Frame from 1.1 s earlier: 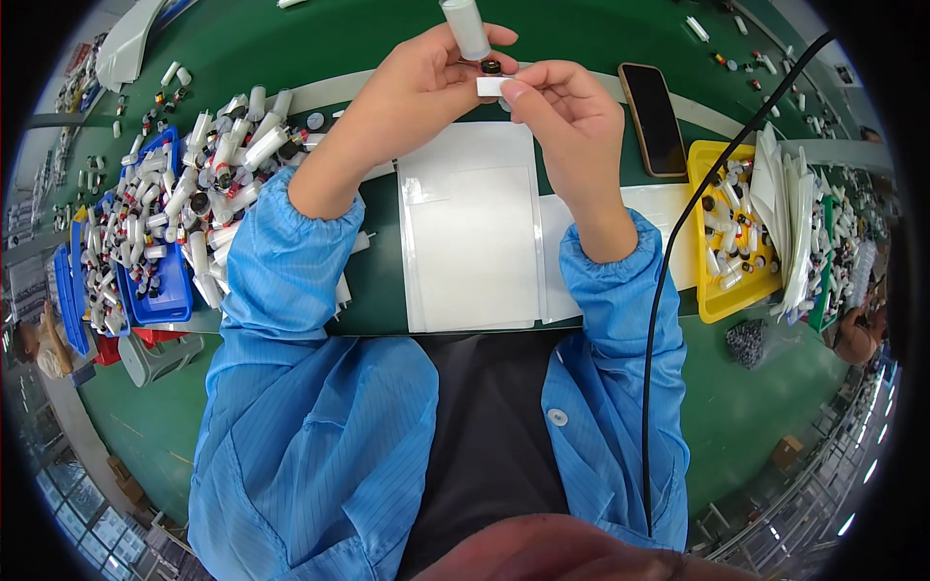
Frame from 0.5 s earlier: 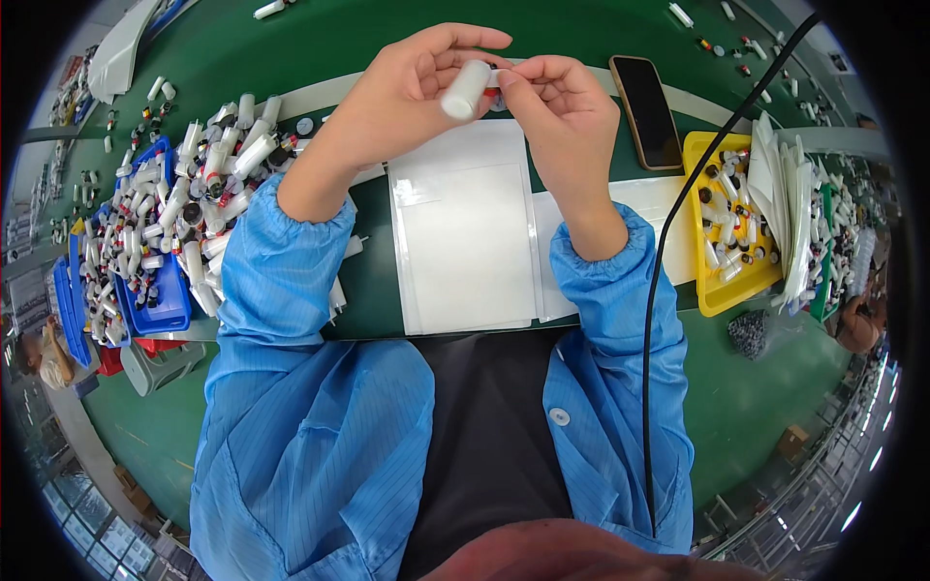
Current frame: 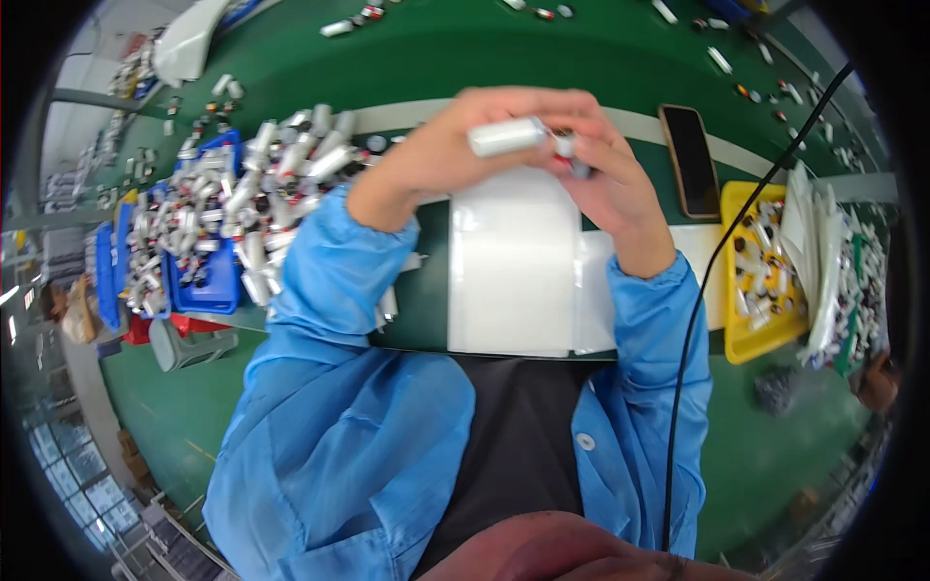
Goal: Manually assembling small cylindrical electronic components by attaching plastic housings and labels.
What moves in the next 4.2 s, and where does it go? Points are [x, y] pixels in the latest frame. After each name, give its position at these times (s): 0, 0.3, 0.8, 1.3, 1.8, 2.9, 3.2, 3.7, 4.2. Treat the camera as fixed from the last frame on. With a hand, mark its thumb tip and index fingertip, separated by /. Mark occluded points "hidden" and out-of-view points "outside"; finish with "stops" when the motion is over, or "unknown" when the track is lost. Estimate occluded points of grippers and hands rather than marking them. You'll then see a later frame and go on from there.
white cylinder with wired red-black capacitor: [506, 138] [431, 82] outside outside outside hidden hidden hidden hidden
white cylinder with wired red-black capacitor: hidden hidden hidden [318, 34] [251, 9] [450, 72] [452, 74] [486, 80] [524, 52]
small white label strip: hidden hidden hidden hidden hidden hidden hidden [554, 81] [590, 75]
left hand: [556, 145]/[585, 101] [369, 77]/[384, 35] [305, 43]/[310, 21] [304, 42]/[297, 35] outside [429, 35]/[464, 53] [428, 37]/[463, 54] [481, 43]/[521, 59] [544, 114]/[556, 78]
right hand: [573, 139]/[559, 99] [645, 128]/[667, 93] [673, 156]/[704, 114] [670, 145]/[707, 106] [515, 211]/[518, 211] [519, 221]/[519, 200] [510, 214]/[516, 195] [512, 158]/[561, 100] [545, 141]/[586, 96]

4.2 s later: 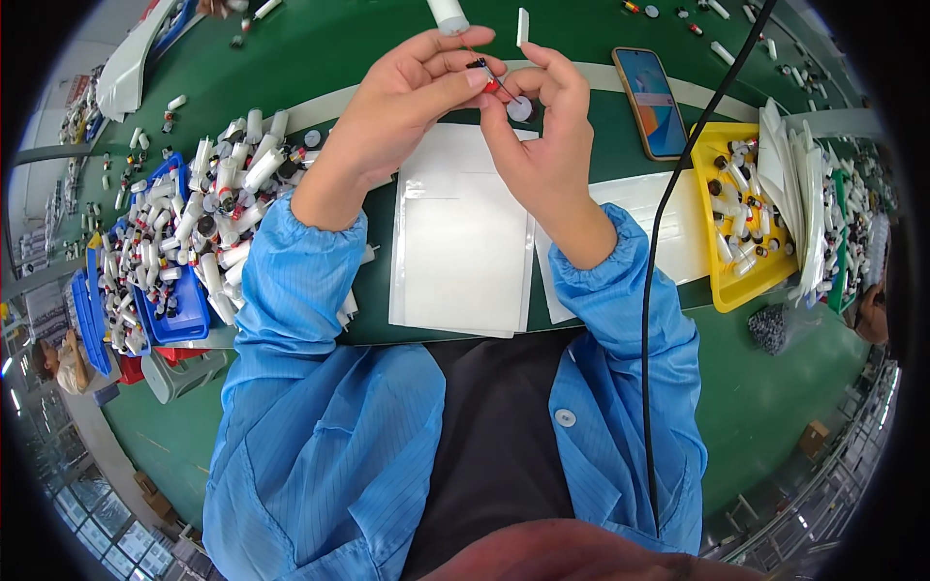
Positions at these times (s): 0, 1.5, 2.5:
white cylinder with wired red-black capacitor: [448, 15] [470, 43] [244, 14]
small white label strip: [523, 26] [498, 81] hidden
left hand: [478, 76]/[489, 36] [488, 85]/[502, 47] [244, 53]/[246, 41]
right hand: [485, 104]/[522, 49] [508, 85]/[510, 74] [489, 188]/[487, 185]

